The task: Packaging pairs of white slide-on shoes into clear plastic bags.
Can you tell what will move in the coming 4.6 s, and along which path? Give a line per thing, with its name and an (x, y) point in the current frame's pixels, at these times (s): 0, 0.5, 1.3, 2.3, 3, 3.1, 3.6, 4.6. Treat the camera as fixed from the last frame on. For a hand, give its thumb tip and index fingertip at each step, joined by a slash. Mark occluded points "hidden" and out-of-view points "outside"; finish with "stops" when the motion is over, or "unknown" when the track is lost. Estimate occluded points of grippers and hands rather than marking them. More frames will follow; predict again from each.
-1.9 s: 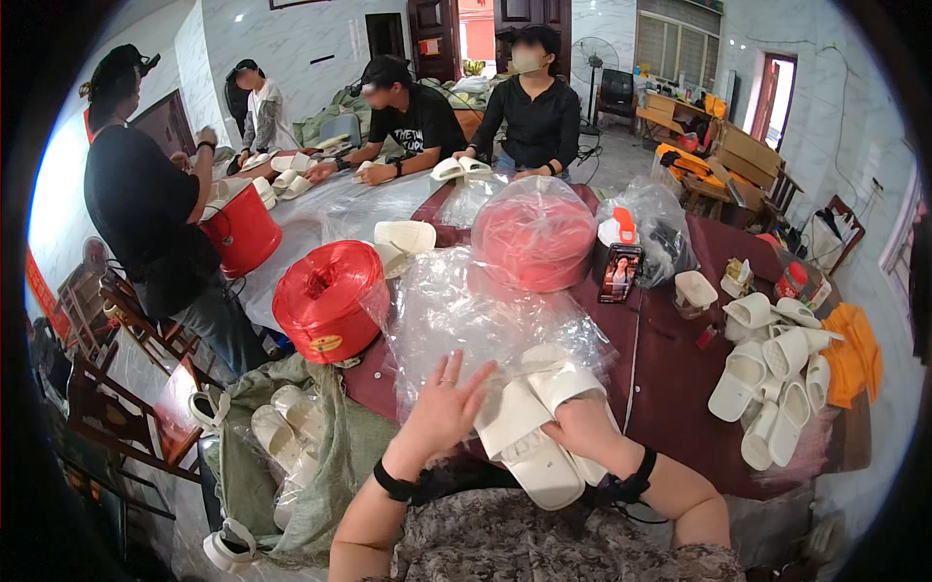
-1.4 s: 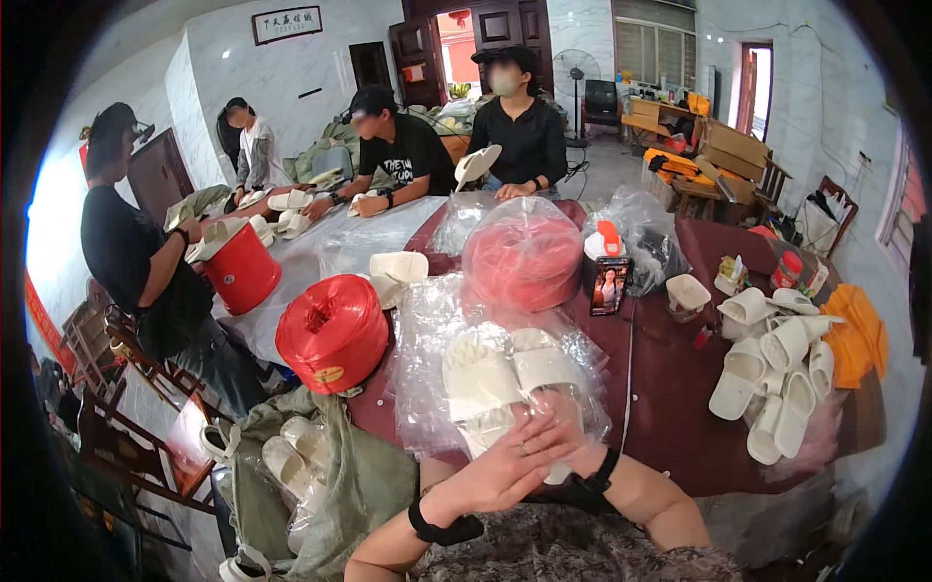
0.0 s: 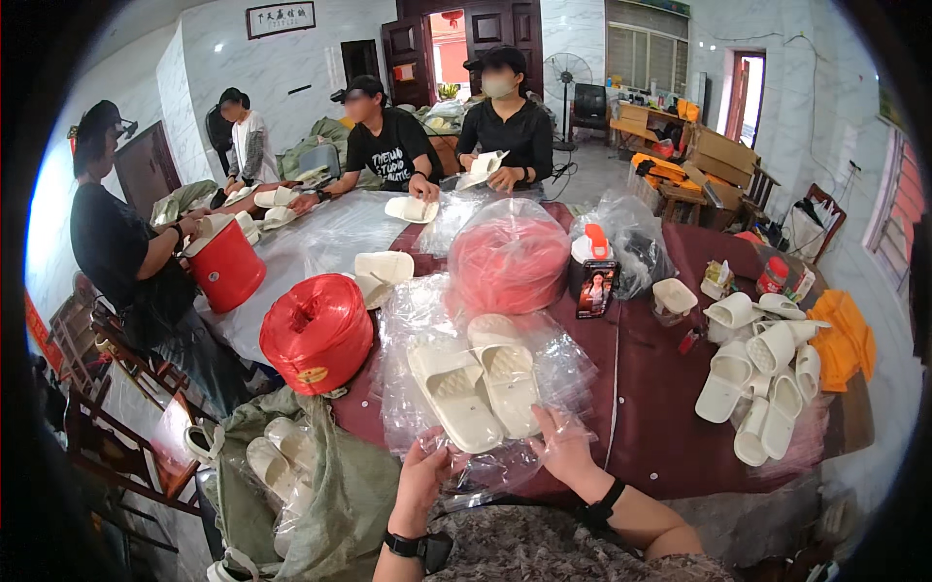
left hand: (442, 449)/(439, 431) (462, 447)/(457, 434) stops
right hand: (531, 438)/(536, 410) (545, 518)/(526, 505) (559, 432)/(555, 422) (558, 420)/(549, 427) (558, 420)/(557, 429) stops

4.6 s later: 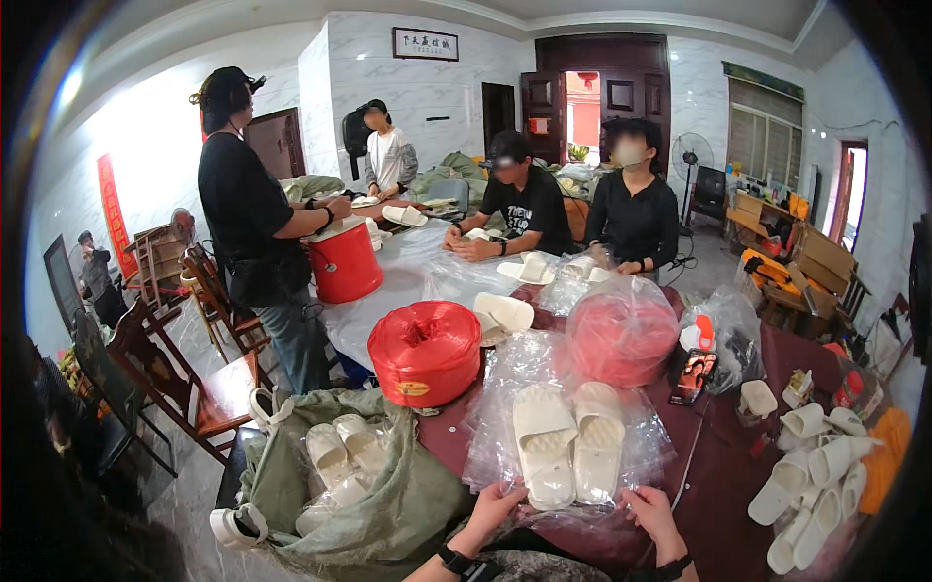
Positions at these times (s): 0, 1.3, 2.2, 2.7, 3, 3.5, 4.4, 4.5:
pair of white slides: (569, 444) (568, 448) (570, 457) (571, 469) (568, 484) (336, 415) (312, 483) (288, 489)
clear plastic bag: (569, 450) (570, 458) (569, 462) (571, 469) (568, 484) (340, 414) (312, 483) (288, 489)
left hand: (525, 490)/(526, 485) (499, 517)/(498, 466) (502, 504)/(509, 478) (521, 503)/(512, 471) (540, 512)/(533, 486) (354, 481)/(331, 458) (343, 527)/(345, 526) (336, 527)/(333, 527)
right hand: (626, 493)/(622, 501) (638, 489)/(624, 483) (628, 503)/(623, 489) (612, 507)/(609, 508) (565, 541)/(561, 539) (610, 505)/(610, 491) stops

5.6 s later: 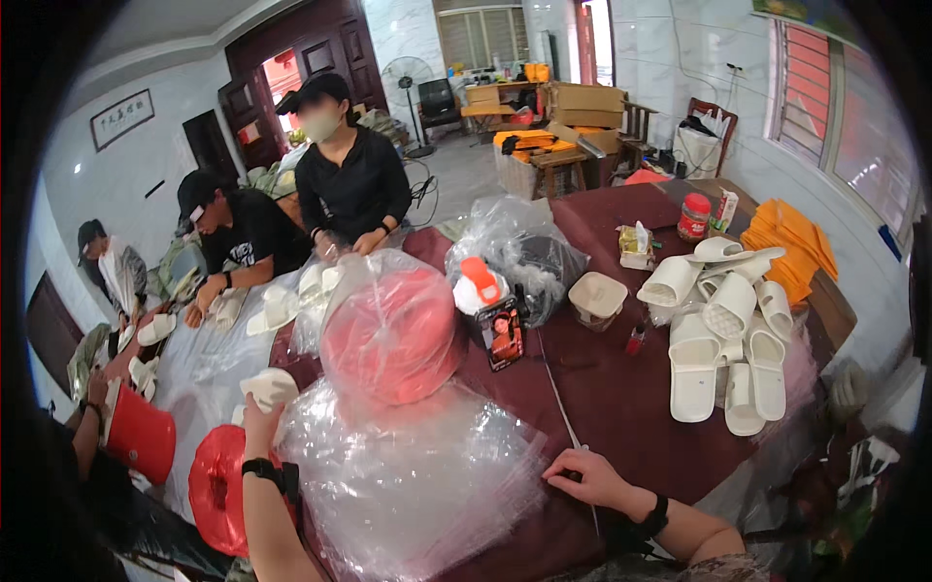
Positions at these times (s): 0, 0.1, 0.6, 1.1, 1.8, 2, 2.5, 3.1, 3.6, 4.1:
pair of white slides: (269, 388) (273, 390) (270, 397) (270, 395) (216, 378) (199, 354) (293, 491) (387, 497) stops
left hand: (281, 404)/(249, 387) (288, 400)/(252, 380) (291, 408)/(248, 374) (284, 408)/(252, 376) (191, 365)/(192, 366) (161, 359)/(163, 352) (246, 531)/(243, 518) (435, 544)/(393, 510) stops
right hand: (552, 480)/(549, 475) (554, 477)/(551, 472) (551, 477)/(550, 473) (549, 478)/(549, 473) (545, 473)/(544, 468) (552, 469)/(551, 465) outside (525, 554)/(507, 573) outside outside

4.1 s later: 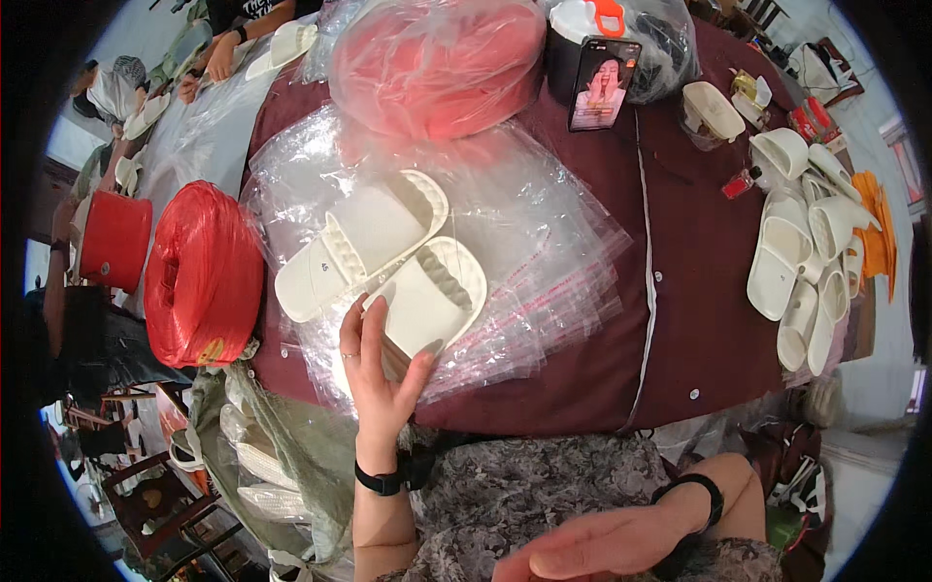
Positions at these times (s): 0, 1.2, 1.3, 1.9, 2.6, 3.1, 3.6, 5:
right hand: (540, 554)/outside (572, 463)/(564, 457) (573, 473)/(563, 467) (539, 444)/(529, 429) (681, 259)/(675, 262) (711, 129)/(712, 126) (716, 113)/(706, 107) (717, 104)/(731, 108)

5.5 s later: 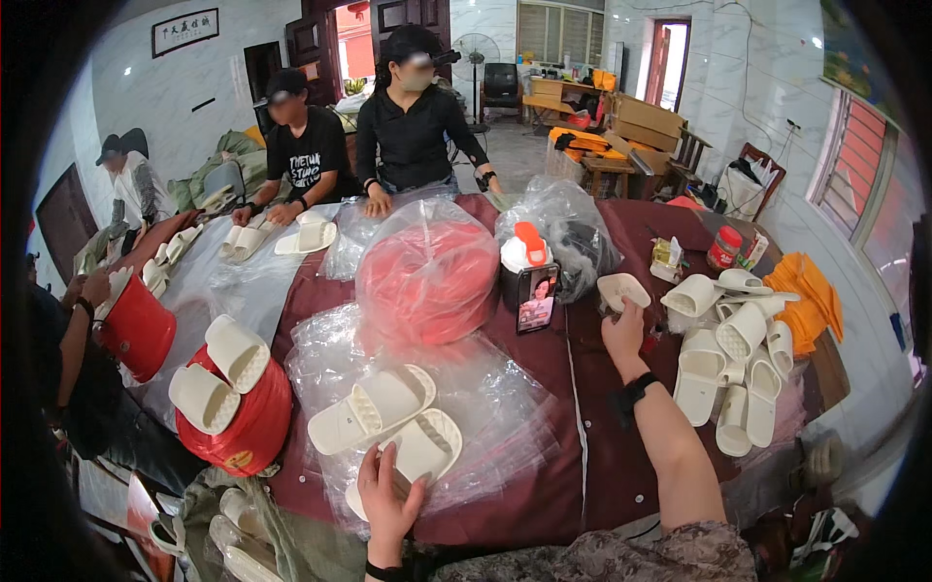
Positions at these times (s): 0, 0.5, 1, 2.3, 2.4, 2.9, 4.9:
pair of white slides: (390, 434) (394, 429) (395, 433) (430, 437) stops
left hand: (420, 482)/(390, 448) (400, 471)/(373, 434) (364, 445)/(335, 417) (421, 490)/(391, 461) (422, 487)/(392, 460) (419, 494)/(388, 466) (419, 496)/(389, 470)
right hand: (612, 316)/(624, 297) (500, 460)/(495, 431) (419, 473)/(426, 429) (492, 478)/(492, 469) (500, 520)/(496, 511) (489, 527)/(493, 524) (620, 297)/(623, 296)

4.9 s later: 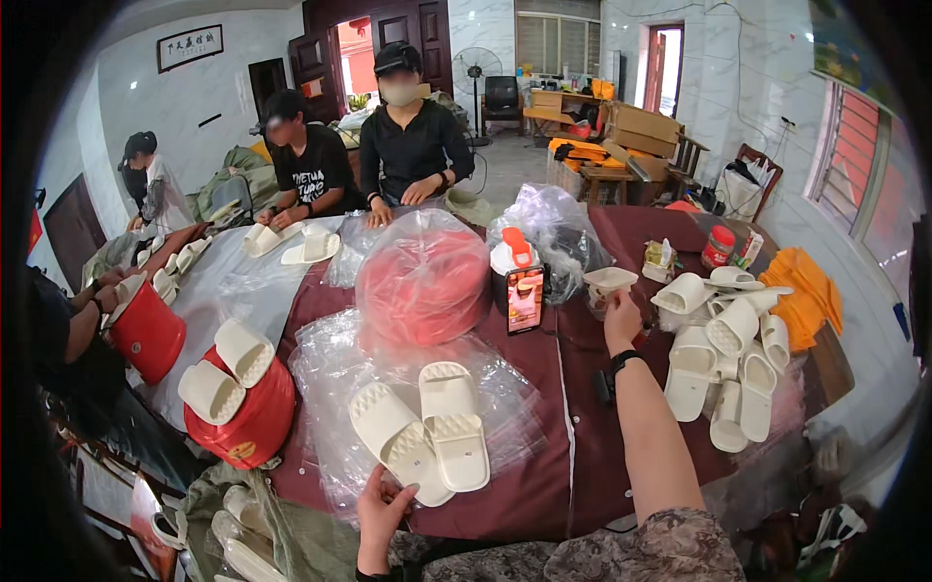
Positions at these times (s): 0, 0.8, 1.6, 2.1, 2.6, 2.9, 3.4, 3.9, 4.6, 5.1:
pair of white slides: (425, 434) (425, 434) (431, 426) (511, 406) (546, 420) (550, 423) (478, 514) (495, 493) (492, 492) (500, 458)
left hand: (414, 489)/(386, 464) (415, 488)/(387, 464) (423, 482)/(390, 457) (419, 500)/(400, 476) (406, 482)/(401, 460) (426, 502)/(419, 495) (420, 500)/(396, 484) (398, 479)/(385, 472) (425, 478)/(410, 473) (428, 475)/(419, 470)
right hand: (612, 298)/(614, 297) (605, 297)/(612, 286) (425, 440)/(442, 426) (515, 409)/(534, 417) (559, 419)/(560, 423) (563, 427)/(555, 422) (509, 518)/(494, 497) (504, 497)/(525, 492) (498, 495)/(518, 490) (509, 465)/(529, 461)

